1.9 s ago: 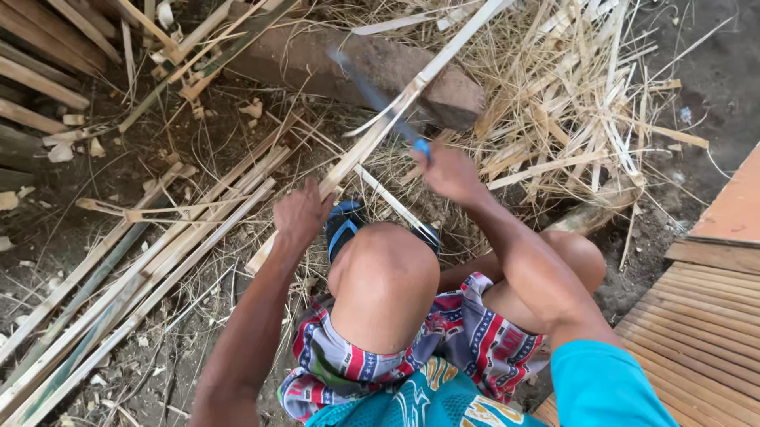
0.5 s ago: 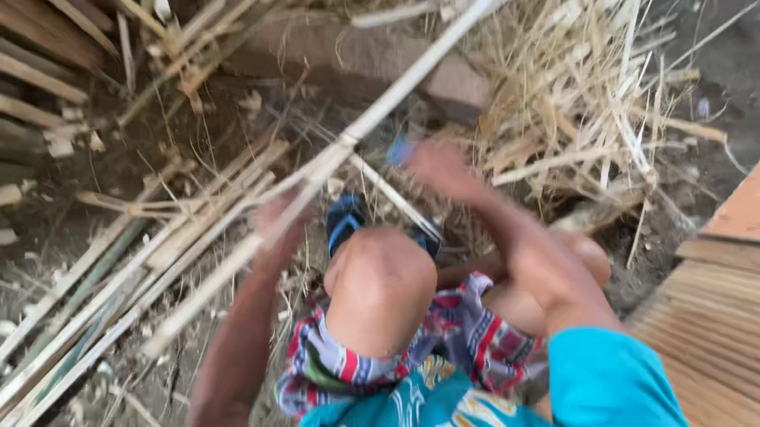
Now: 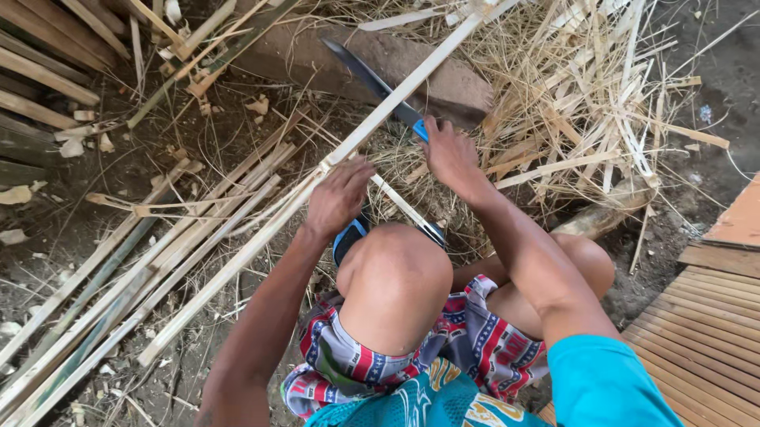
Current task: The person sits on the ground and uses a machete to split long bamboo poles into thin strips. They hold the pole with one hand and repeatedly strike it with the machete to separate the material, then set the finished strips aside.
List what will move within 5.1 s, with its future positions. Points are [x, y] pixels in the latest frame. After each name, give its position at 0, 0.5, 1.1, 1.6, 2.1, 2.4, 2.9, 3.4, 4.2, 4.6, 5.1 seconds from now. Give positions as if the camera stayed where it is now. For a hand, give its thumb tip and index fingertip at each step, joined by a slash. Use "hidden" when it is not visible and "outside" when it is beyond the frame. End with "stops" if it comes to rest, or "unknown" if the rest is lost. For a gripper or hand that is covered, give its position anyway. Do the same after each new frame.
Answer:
machete with blue handle: [382, 90] [417, 74] [423, 61] [332, 152] [374, 114] [373, 102] [362, 108] [411, 76] [465, 68] [363, 147] [417, 83]
long bamboo strip: [327, 166] [318, 173] [313, 189] [311, 198] [310, 200] [312, 206] [303, 209] [299, 216] [314, 215] [325, 206] [306, 217]
left hand: [364, 182]/[369, 170] [338, 171]/[322, 167] [342, 182]/[320, 178] [333, 190]/[313, 181] [335, 188]/[316, 185] [342, 192]/[320, 186] [336, 194]/[312, 186] [330, 198]/[302, 140] [333, 216]/[314, 203] [364, 181]/[347, 173] [330, 204]/[316, 188]
right hand: [421, 144]/[432, 119] [451, 126]/[465, 118] [445, 126]/[460, 127] [428, 157]/[437, 153] [443, 126]/[456, 122] [405, 159]/[419, 153] [408, 167]/[423, 156] [442, 140]/[461, 130] [475, 122]/[492, 120] [437, 155]/[454, 151] [436, 142]/[455, 138]

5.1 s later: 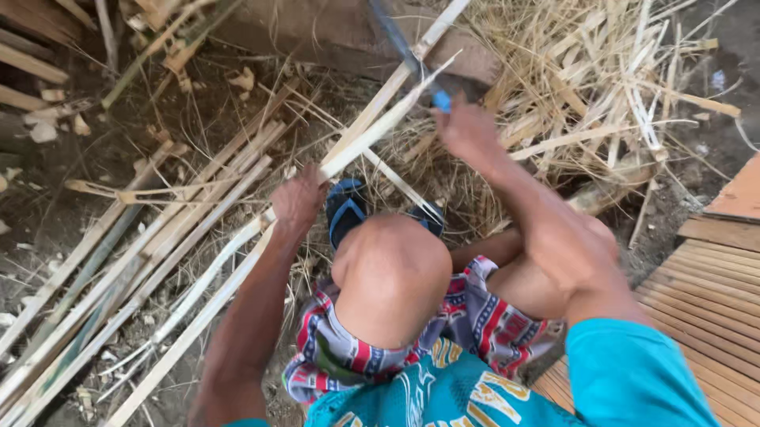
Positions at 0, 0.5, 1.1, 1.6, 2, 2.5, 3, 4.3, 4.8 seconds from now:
machete with blue handle: [406, 53] [331, 145] [347, 109] [363, 106] [428, 47] [413, 51] [360, 115] [429, 44] [463, 41]
long bamboo strip: [297, 202] [298, 202] [312, 180] [310, 187] [312, 185] [312, 186] [315, 187] [310, 187] [320, 183]
left hand: [321, 187]/[305, 171] [310, 192]/[301, 185] [351, 159]/[331, 151] [355, 154]/[331, 143] [367, 144]/[342, 130] [336, 173]/[330, 160] [342, 165]/[330, 159] [376, 143]/[363, 127] [358, 160]/[347, 144]
right hand: [428, 118]/[449, 113] [422, 134]/[439, 140] [420, 126]/[443, 125] [442, 127]/[460, 119] [453, 108]/[474, 113] [442, 118]/[458, 114] [424, 137]/[439, 132] [447, 111]/[463, 118] [478, 95]/[496, 95]

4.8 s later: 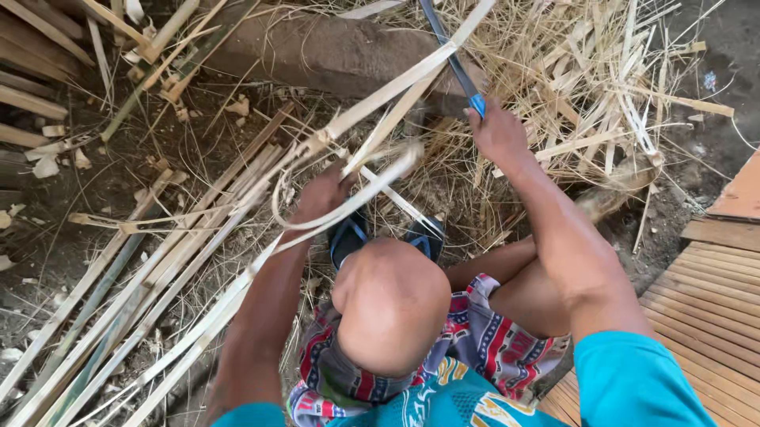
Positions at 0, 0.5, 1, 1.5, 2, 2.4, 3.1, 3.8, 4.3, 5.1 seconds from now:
machete with blue handle: [451, 57] [445, 56] [418, 66] [416, 64] [322, 142] [442, 57] [395, 66] [424, 54] [366, 122] [423, 49]
long bamboo strip: [318, 202] [317, 214] [326, 200] [306, 210] [315, 208] [322, 201] [325, 201] [332, 197] stops
long peeled bamboo shaving: hidden hidden hidden hidden hidden hidden hidden [382, 177] [342, 168] [263, 138]
left hand: [355, 177]/[343, 162] [345, 196]/[341, 188] [370, 146]/[370, 168] [337, 184]/[335, 204] [338, 194]/[332, 200] [351, 169]/[351, 190] [344, 171]/[345, 184] [367, 150]/[368, 170] [339, 194]/[333, 203] [346, 192]/[342, 196]
right hand: [469, 108]/[488, 106] [472, 108]/[494, 104] [440, 128]/[460, 130] [439, 132]/[458, 133] [435, 135]/[453, 130] [464, 111]/[481, 112] [431, 122]/[449, 121] [456, 120]/[461, 122] [446, 142]/[452, 132] [465, 105]/[487, 106]

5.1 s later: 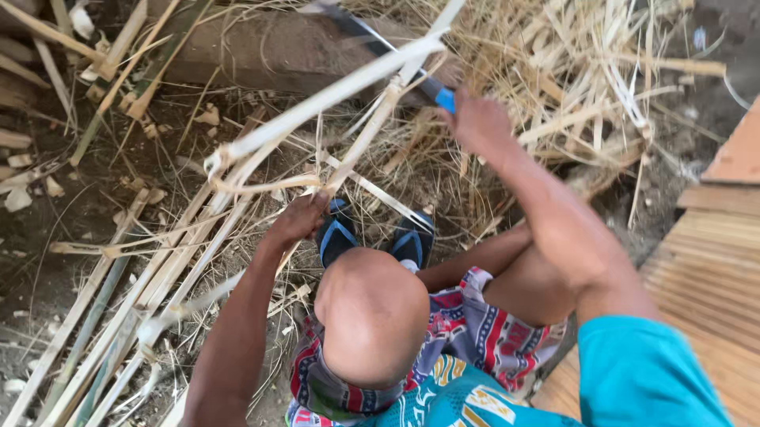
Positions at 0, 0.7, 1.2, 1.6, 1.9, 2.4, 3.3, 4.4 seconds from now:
machete with blue handle: [392, 57] [414, 49] [453, 27] [391, 49] [438, 43] [422, 51] [293, 97] [310, 82]
long bamboo strip: [315, 211] [326, 200] [322, 202] [335, 182] [344, 181] [277, 229] stops
long peeled bamboo shaving: [243, 160] [326, 156] [344, 155] [346, 112] [325, 155] [345, 110] [253, 177] [286, 153]
left hand: [332, 206]/[330, 209] [340, 173]/[341, 200] [334, 204]/[331, 210] [354, 149]/[354, 160] [352, 161]/[352, 173] [354, 122]/[359, 128] [265, 194]/[226, 188] [300, 192]/[281, 180]
right hand: [440, 109]/[464, 107] [441, 103]/[460, 105] [473, 89]/[488, 88] [436, 110]/[455, 108] [489, 100]/[510, 98] [435, 119]/[452, 118] [324, 170]/[340, 165] [298, 159]/[300, 153]

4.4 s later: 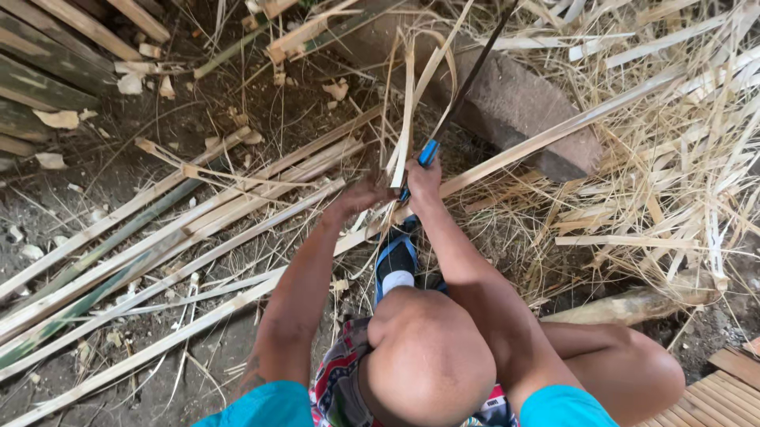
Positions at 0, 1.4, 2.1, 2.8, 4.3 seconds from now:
machete with blue handle: [461, 95] [625, 165] [614, 261] [630, 206] [641, 209]
long bamboo strip: [362, 234] [362, 234] [362, 234] [362, 234] [443, 208]
long peeled bamboo shaving: [401, 148] [493, 132] [520, 163] outside outside
left hand: [399, 192]/[380, 170] [507, 170]/[494, 142] [541, 176]/[540, 164] [745, 285]/outside [426, 188]/[411, 163]
right hand: [409, 159]/[414, 154] [541, 207]/[543, 204] [600, 275]/[609, 275] [590, 262]/[586, 267] [595, 240]/[598, 244]

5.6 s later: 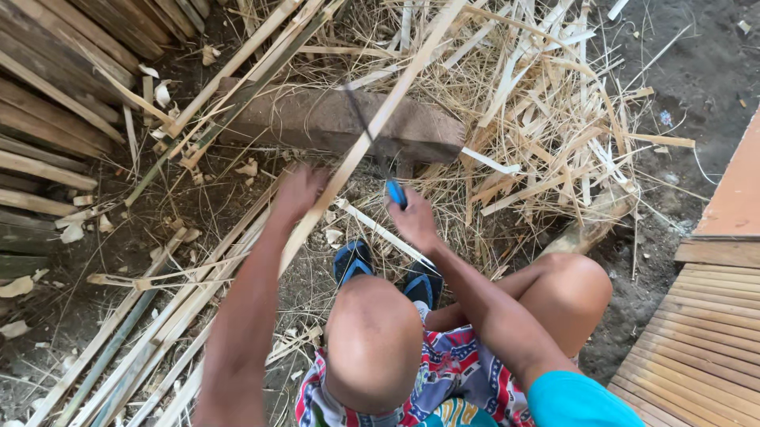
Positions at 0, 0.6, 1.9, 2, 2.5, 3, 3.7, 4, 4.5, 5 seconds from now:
machete with blue handle: [373, 145] [366, 138] [343, 135] [354, 136] [343, 151] [284, 227] [323, 159] [298, 190] [289, 229] [304, 176]
long bamboo strip: [315, 213] [255, 221] [314, 205] [328, 200] [293, 198] [315, 197] [324, 190] [320, 186] [320, 194] [322, 174]
left hand: [316, 182]/[310, 181] [260, 232]/[245, 243] [331, 195]/[321, 202] [337, 181]/[326, 179] [265, 255]/[262, 276] [300, 242]/[302, 255] [297, 252]/[291, 251] [295, 250]/[284, 247] [284, 270]/[276, 269] [297, 237]/[284, 235]
right hand: [390, 197]/[395, 200] [382, 207]/[388, 212] [376, 203]/[389, 192] [380, 200]/[394, 191] [378, 203]/[389, 197] [360, 232]/[376, 225] [373, 199]/[391, 196] [357, 229]/[377, 221] [375, 219]/[389, 215] [366, 216]/[385, 213]

